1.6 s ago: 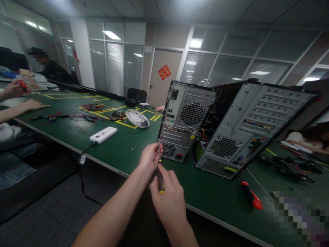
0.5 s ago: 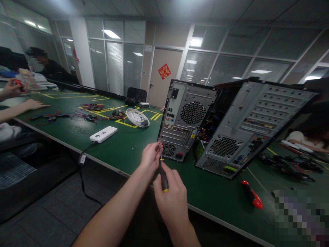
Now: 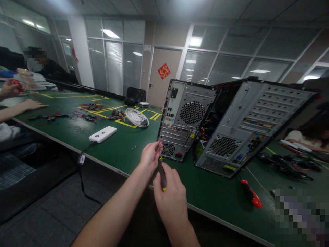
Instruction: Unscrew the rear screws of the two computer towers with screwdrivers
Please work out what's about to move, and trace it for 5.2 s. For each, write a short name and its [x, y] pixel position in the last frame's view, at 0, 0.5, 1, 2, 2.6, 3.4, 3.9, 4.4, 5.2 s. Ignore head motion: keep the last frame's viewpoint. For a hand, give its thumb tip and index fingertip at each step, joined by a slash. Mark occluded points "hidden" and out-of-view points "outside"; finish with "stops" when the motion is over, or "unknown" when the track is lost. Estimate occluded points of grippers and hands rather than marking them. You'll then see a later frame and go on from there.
black and yellow screwdriver: [162, 169] [159, 169] [158, 167] [153, 169] [154, 167] stops
left hand: [159, 142]/[158, 142] [159, 144]/[157, 142] [159, 150]/[161, 149] [157, 155]/[160, 152] [160, 147]/[161, 135] stops
right hand: [160, 175]/[159, 163] [156, 176]/[154, 165] [154, 176]/[150, 167] [150, 189]/[147, 172] [149, 187]/[143, 176] [150, 187]/[148, 175] [150, 186]/[143, 176] [152, 188]/[147, 173] [150, 186]/[146, 176]

